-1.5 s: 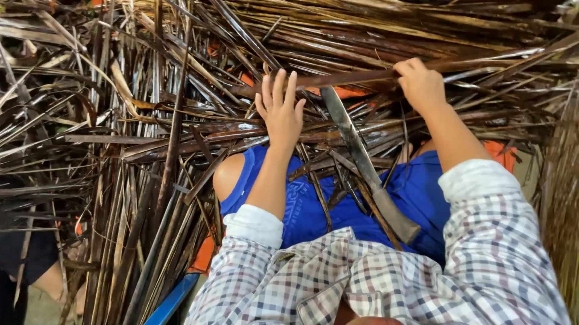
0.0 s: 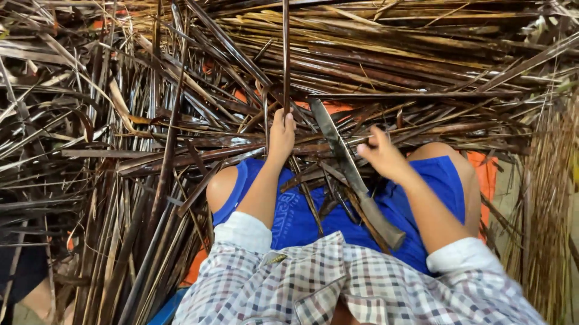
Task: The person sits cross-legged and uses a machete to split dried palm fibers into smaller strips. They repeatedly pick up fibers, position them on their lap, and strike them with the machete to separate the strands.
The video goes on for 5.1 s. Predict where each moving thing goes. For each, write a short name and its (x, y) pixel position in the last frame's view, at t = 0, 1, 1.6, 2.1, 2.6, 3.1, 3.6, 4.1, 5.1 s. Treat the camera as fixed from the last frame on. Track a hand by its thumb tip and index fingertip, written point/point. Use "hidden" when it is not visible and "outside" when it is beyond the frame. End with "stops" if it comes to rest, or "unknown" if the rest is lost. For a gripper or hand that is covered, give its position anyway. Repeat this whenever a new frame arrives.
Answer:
machete with worn dark blade: (353, 173) (359, 170) (334, 150) (321, 147) (316, 138) (310, 139) (311, 133) (309, 129) (314, 142)
long brown palm leaflet with thin midrib: (286, 50) (279, 51) (332, 63) (346, 74) (333, 70) (328, 76) (378, 77) (348, 74) (348, 80)
left hand: (287, 114)/(291, 111) (288, 114)/(291, 109) (307, 134)/(317, 126) (311, 134)/(317, 129) (311, 123)/(318, 131) (318, 130)/(316, 121) (307, 130)/(312, 131) (312, 133)/(313, 131) (307, 133)/(309, 128)
right hand: (358, 148)/(373, 129) (348, 157)/(344, 155) (337, 149)/(330, 138) (323, 141)/(327, 113) (321, 133)/(320, 109) (318, 138)/(321, 111) (318, 136)/(317, 112) (321, 135)/(323, 108) (316, 141)/(320, 118)

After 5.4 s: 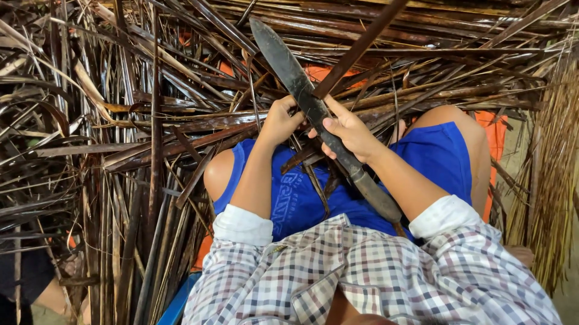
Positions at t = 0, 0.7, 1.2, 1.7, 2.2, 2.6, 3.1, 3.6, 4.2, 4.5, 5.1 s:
machete with worn dark blade: (321, 122) (378, 87) (442, 66) (447, 62) (481, 57) (311, 118) (309, 128) (308, 125) (389, 81) (347, 99) (360, 83)
long brown palm leaflet with thin midrib: (362, 45) (377, 59) (391, 70) (343, 88) (156, 82) (341, 36) (437, 62) (438, 74) (396, 77) (412, 76) (373, 85)
left hand: (310, 111)/(311, 108) (316, 112)/(306, 124) (251, 141)/(252, 137) (106, 196)/(107, 180) (189, 161)/(179, 151) (304, 125)/(315, 116) (297, 134)/(300, 144) (301, 141)/(306, 146) (291, 152)/(301, 135) (303, 139)/(312, 123) (271, 158)/(275, 155)
right hand: (323, 120)/(321, 93) (375, 76)/(376, 48) (449, 51)/(455, 22) (458, 50)/(463, 31) (499, 50)/(538, 23) (335, 148)/(336, 94) (336, 155)/(324, 117) (343, 156)/(325, 118) (396, 94)/(387, 67) (363, 133)/(366, 81) (375, 118)/(378, 67)

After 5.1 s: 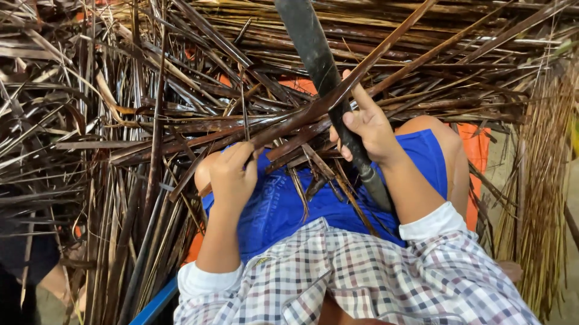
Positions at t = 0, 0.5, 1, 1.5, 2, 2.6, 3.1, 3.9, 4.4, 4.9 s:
machete with worn dark blade: (330, 86) (386, 79) (420, 76) (441, 84) (457, 75) (337, 86) (320, 94) (299, 115) (294, 113) (349, 95)
long brown palm leaflet with thin midrib: (344, 88) (335, 94) (305, 115) (256, 126) (155, 111) (280, 98) (302, 113) (322, 109) (317, 108) (275, 136)
left hand: (255, 153)/(258, 151) (224, 164)/(231, 159) (156, 175)/(164, 168) (85, 188)/(94, 185) (106, 185)/(105, 178) (275, 86)/(275, 79) (319, 118)/(312, 114) (304, 137)/(306, 143) (292, 134)/(303, 140) (267, 140)/(276, 138)
right hand: (344, 117)/(347, 73) (389, 86)/(396, 46) (427, 70)/(440, 37) (455, 64)/(468, 39) (477, 60)/(526, 51) (345, 129)/(367, 78) (338, 134)/(332, 98) (327, 150)/(319, 115) (323, 147)/(311, 121) (355, 107)/(354, 75)

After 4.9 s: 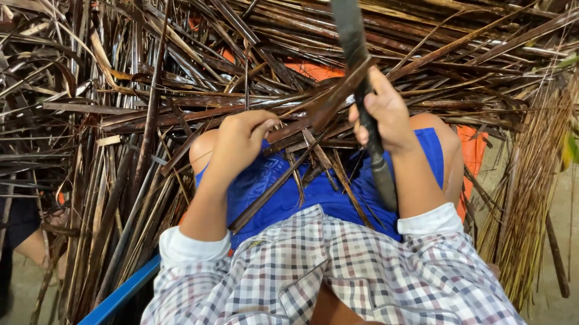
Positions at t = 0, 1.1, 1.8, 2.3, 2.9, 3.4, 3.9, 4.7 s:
machete with worn dark blade: (361, 81) (284, 109) (380, 82) (281, 112) (338, 88) (370, 82) (350, 124) (350, 124)
long brown palm leaflet with thin midrib: (280, 117) (287, 109) (259, 130) (285, 123) (269, 145) (259, 144) (256, 136) (531, 208)
left hand: (271, 120)/(281, 119) (275, 125)/(284, 124) (260, 133)/(262, 127) (280, 132)/(287, 138) (273, 142)/(281, 141) (261, 145)/(268, 145) (276, 135)/(278, 134) (242, 108)/(247, 106)
right hand: (365, 95)/(367, 62) (316, 146)/(314, 97) (383, 90)/(382, 58) (316, 153)/(312, 101) (347, 121)/(351, 75) (368, 86)/(392, 57) (364, 100)/(375, 105) (547, 217)/(540, 213)

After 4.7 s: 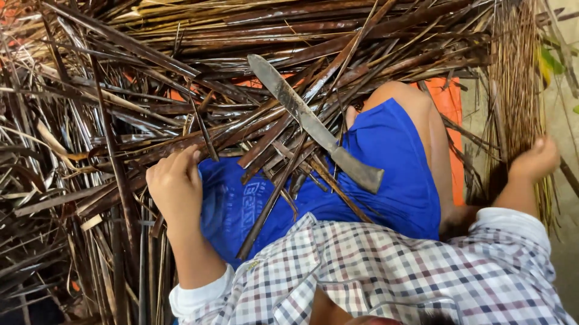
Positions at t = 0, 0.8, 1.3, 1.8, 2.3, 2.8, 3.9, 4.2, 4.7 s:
broad glossy brown palm leaflet: hidden hidden (336, 50) (277, 47) (237, 53) (176, 131) (153, 138) (175, 96) (188, 93)
curved tapering brown palm strip: hidden hidden hidden (210, 96) (172, 99) (244, 52) (157, 122) (127, 86) (138, 123)
left hand: (193, 153)/(197, 149) (246, 118)/(232, 91) (251, 109)/(238, 90) (246, 108)/(241, 81) (244, 105)/(248, 91) (281, 118)/(273, 118) (262, 122)/(251, 109) (247, 113)/(235, 104) (266, 111)/(255, 99)
right hand: (544, 140)/(535, 137) (402, 51)/(396, 43) (339, 57)/(328, 56) (286, 14)/(283, 18) (271, 75)/(255, 57) (283, 85)/(281, 80) (236, 98)/(243, 94) (218, 73)/(219, 73) (266, 113)/(262, 99)

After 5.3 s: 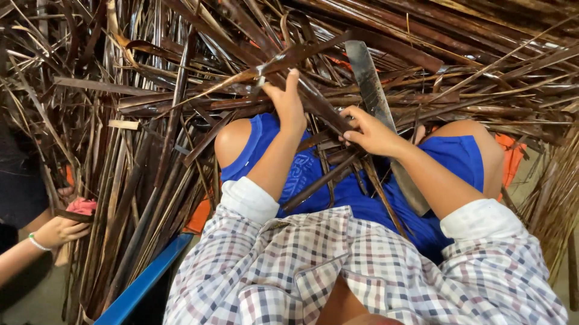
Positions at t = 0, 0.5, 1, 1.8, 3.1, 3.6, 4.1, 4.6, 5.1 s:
machete with worn dark blade: (385, 126) (385, 126) (385, 126) (385, 126) (410, 125) (340, 114) (339, 113) (345, 110) (350, 111)
long reddish-brown palm leaflet with bent tip: hidden (435, 45) (465, 50) (345, 50) (328, 25) (394, 37) (390, 42) (375, 42) (387, 44)
left hand: (298, 66)/(272, 68) (272, 94)/(256, 98) (348, 105)/(349, 86) (399, 145)/(411, 120) (324, 75)/(332, 68) (338, 98)/(349, 80) (335, 104)/(350, 91) (333, 104)/(350, 99) (335, 100)/(342, 108)
right hand: (347, 135)/(339, 116) (424, 50)/(427, 35) (461, 45)/(461, 41) (424, 119)/(400, 129) (407, 139)/(404, 124) (341, 115)/(327, 105) (338, 115)/(348, 75) (348, 115)/(350, 79) (351, 116)/(357, 80)

